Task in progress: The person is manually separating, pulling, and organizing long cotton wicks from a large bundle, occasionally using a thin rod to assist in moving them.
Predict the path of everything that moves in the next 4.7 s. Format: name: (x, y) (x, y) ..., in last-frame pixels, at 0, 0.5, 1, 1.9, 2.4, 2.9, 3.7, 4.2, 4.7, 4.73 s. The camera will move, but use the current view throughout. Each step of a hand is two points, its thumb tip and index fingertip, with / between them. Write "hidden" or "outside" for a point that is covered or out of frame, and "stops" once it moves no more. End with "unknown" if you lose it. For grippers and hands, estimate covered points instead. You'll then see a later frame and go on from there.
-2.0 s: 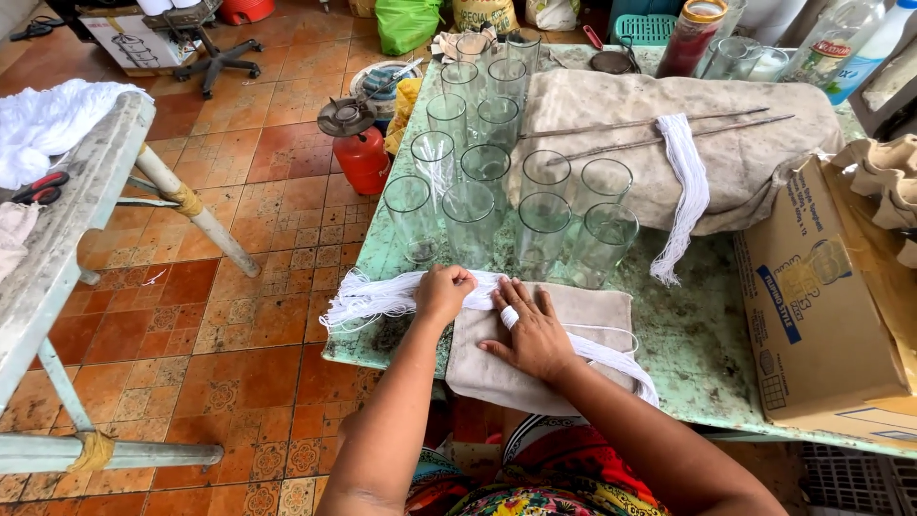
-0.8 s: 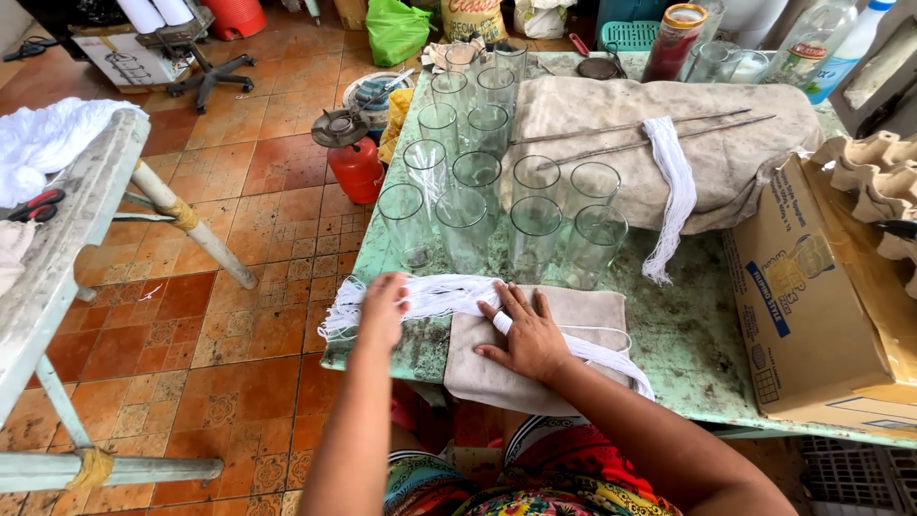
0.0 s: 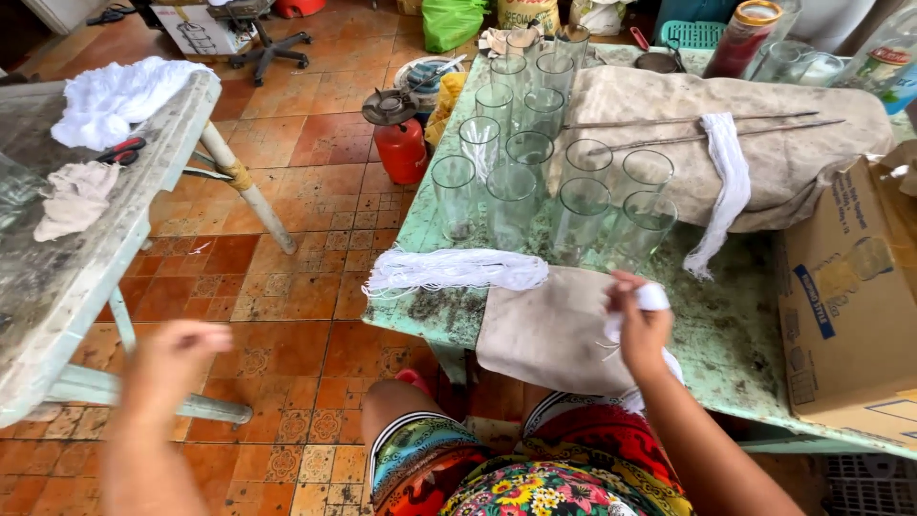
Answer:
small bundle of white cotton wicks: (638, 304) (627, 403) (676, 396) (735, 450) (736, 446) (781, 433) (630, 387) (587, 394) (618, 374) (622, 372)
single white cotton wick: (264, 343) (602, 374) (633, 346) (646, 352) (619, 352) (654, 342) (571, 371) (567, 354) (573, 364) (574, 360)
left hand: (219, 344)/(220, 337) (593, 378)/(604, 358) (608, 360)/(610, 361) (552, 340)/(551, 338) (513, 309)/(511, 310) (502, 312)/(499, 312) (576, 374)/(572, 377) (565, 357)/(563, 361) (572, 370)/(569, 371) (570, 367)/(568, 368)
right hand: (623, 287)/(617, 279) (590, 402)/(583, 379) (677, 349)/(665, 349) (792, 393)/(785, 391) (763, 391)/(755, 389) (837, 383)/(834, 388) (584, 374)/(581, 375) (569, 367)/(568, 365) (581, 366)/(584, 367) (579, 367)/(585, 365)

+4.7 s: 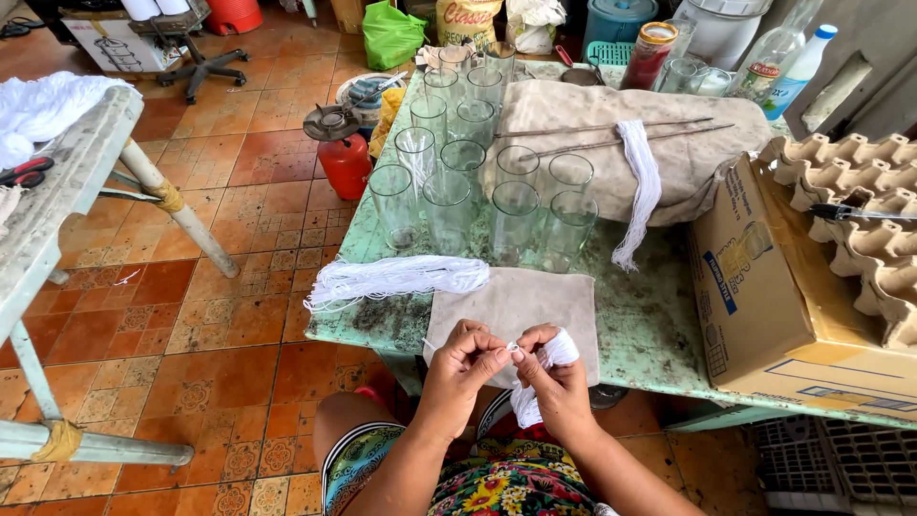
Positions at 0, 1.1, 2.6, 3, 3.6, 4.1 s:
small bundle of white cotton wicks: (555, 354) (607, 344) (563, 327) (555, 366) (569, 357) (642, 395)
single white cotton wick: (512, 347) (553, 348) hidden hidden hidden hidden
single white cotton wick: hidden hidden hidden (492, 369) (525, 353) (575, 330)
left hand: (507, 354)/(506, 355) (513, 371)/(514, 364) outside (480, 367)/(484, 363) (519, 368)/(523, 364) (475, 294)/(493, 283)
right hand: (516, 353)/(522, 351) (642, 295)/(634, 272) (481, 285)/(486, 260) (490, 383)/(487, 345) (549, 355)/(541, 351) (667, 334)/(662, 335)

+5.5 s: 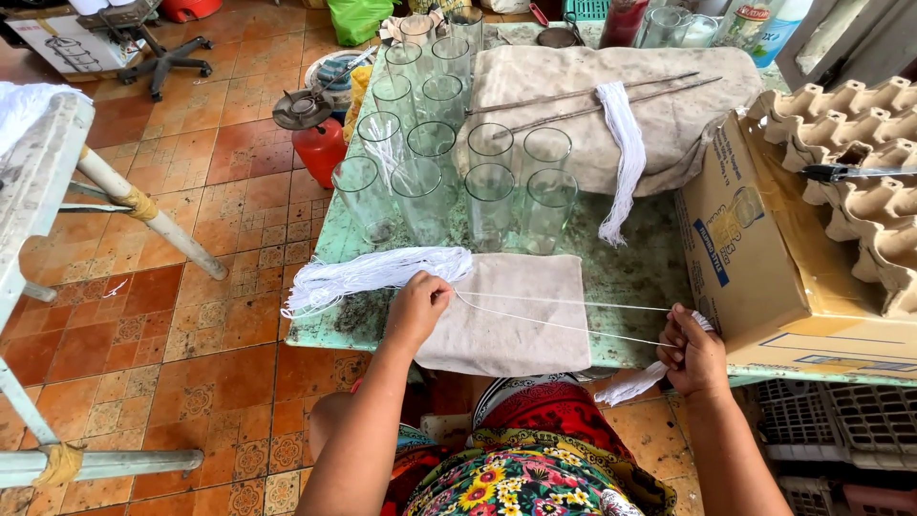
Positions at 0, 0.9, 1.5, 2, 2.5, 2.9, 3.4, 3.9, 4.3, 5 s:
small bundle of white cotton wicks: (645, 378) (670, 350) (497, 365) (482, 391) (488, 365) (496, 358) (480, 376) (572, 324) (567, 307) (552, 303)
single white cotton wick: (559, 301) (533, 303) (452, 365) (487, 386) (456, 358) (459, 351) (465, 359) (513, 326) hidden hidden
left hand: (448, 298)/(448, 297) (390, 310)/(390, 317) (463, 367)/(475, 341) (476, 388)/(476, 389) (447, 363)/(445, 354) (452, 358)/(452, 357) (459, 358)/(460, 358) (446, 352)/(452, 347) (414, 264)/(418, 258) outside
right hand: (678, 305)/(670, 316) (687, 307)/(678, 311) (465, 363)/(480, 360) (467, 369)/(460, 376) (466, 363)/(461, 363) (470, 355)/(469, 353) (490, 347)/(489, 352) (636, 249)/(643, 222) (459, 296)/(446, 260) (433, 315)/(457, 281)

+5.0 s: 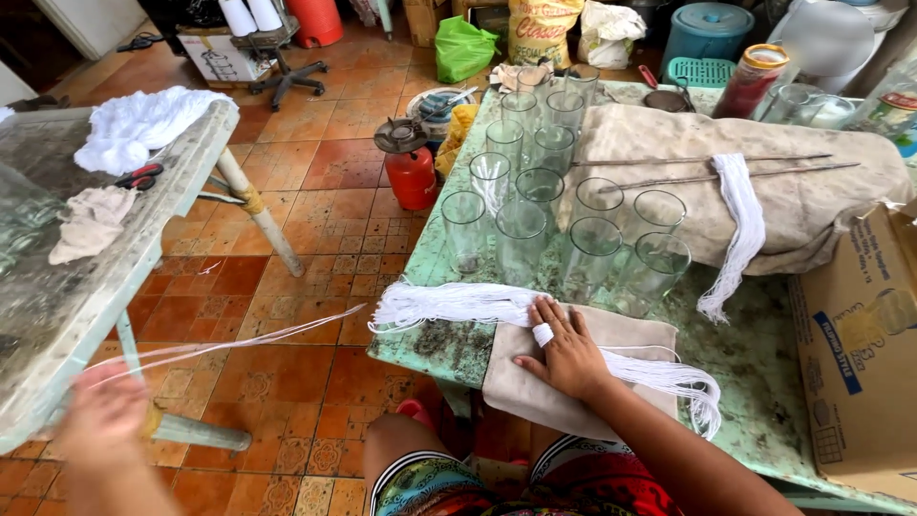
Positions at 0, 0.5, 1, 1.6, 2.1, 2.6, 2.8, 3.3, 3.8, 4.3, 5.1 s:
small bundle of white cotton wicks: (645, 373) (687, 369) (625, 484) (711, 469) (740, 489) (739, 482) (743, 486) (752, 479) (693, 436) (590, 474) (609, 448)
single white cotton wick: (229, 345) (366, 406) (584, 502) (628, 414) (629, 383) (635, 382) (627, 385) (637, 382) (607, 404) (565, 436) (569, 428)
left hand: (124, 368)/(126, 361) (204, 440)/(215, 427) (578, 505)/(579, 498) (574, 420)/(580, 437) (505, 340)/(504, 339) (521, 367)/(521, 367) (510, 338)/(507, 339) (509, 341)/(505, 340) (517, 382)/(524, 360) (566, 438)/(562, 444) (555, 434)/(559, 427)
right hand: (516, 359)/(542, 329) (658, 359)/(652, 340) outside/(581, 470) (697, 427)/(685, 427) (774, 431)/(760, 426) (795, 438)/(793, 435) (781, 435)/(777, 434) (789, 433)/(793, 437) (638, 431)/(639, 423) (579, 432)/(574, 425) (580, 434)/(574, 432)

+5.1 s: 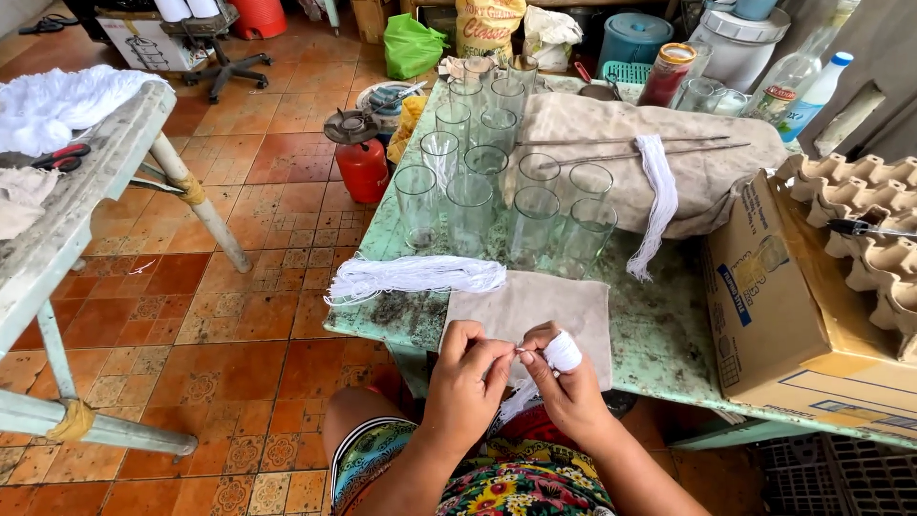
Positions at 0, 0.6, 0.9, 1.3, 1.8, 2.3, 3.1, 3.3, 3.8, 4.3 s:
small bundle of white cotton wicks: (552, 361) (541, 378) (528, 381) (573, 372) (606, 320) (589, 321) (654, 334) (731, 432) (575, 425) (636, 420)
single white cotton wick: (517, 348) (516, 348) (531, 349) (560, 358) hidden hidden hidden hidden hidden hidden
single white cotton wick: hidden hidden hidden hidden hidden (345, 267) (281, 422) (341, 414) (491, 395) (578, 334)
left hand: (506, 355)/(509, 348) (513, 353)/(509, 359) (514, 354)/(516, 349) (524, 375)/(526, 368) (460, 295)/(457, 292) (317, 271)/(321, 269) (302, 374)/(303, 373) (418, 366)/(423, 365) (508, 368)/(515, 352) (499, 334)/(494, 343)
right hand: (527, 352)/(522, 352) (529, 347)/(525, 351) (552, 345)/(542, 347) (603, 333)/(614, 272) (502, 301)/(500, 268) (467, 325)/(478, 275) (678, 308)/(664, 288) (788, 416)/(724, 368) (522, 380)/(519, 380) (666, 347)/(662, 349)

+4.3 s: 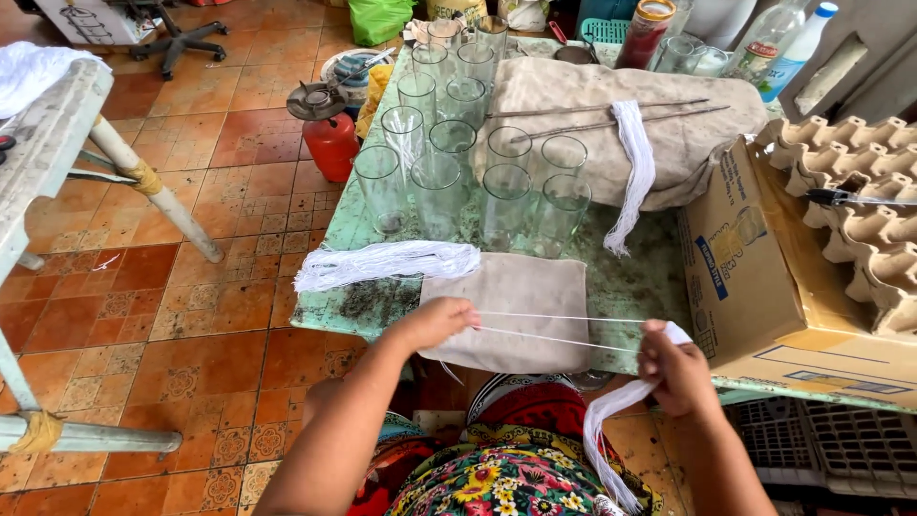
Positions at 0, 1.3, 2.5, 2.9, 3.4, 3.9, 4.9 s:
small bundle of white cotton wicks: (616, 401) (649, 411) (484, 370) (443, 422) (368, 258) (303, 211) (410, 397)
single white cotton wick: (556, 318) (579, 321) (424, 416) (382, 442) outside outside outside
left hand: (475, 322)/(471, 331) (467, 288)/(464, 290) (411, 402)/(424, 359) (391, 395)/(387, 396) outside outside (166, 488)/(160, 482)
right hand: (645, 327)/(641, 329) (714, 348)/(713, 356) (450, 389)/(444, 385) (413, 380)/(407, 377) (277, 73)/(236, 110) outside (325, 337)/(307, 355)

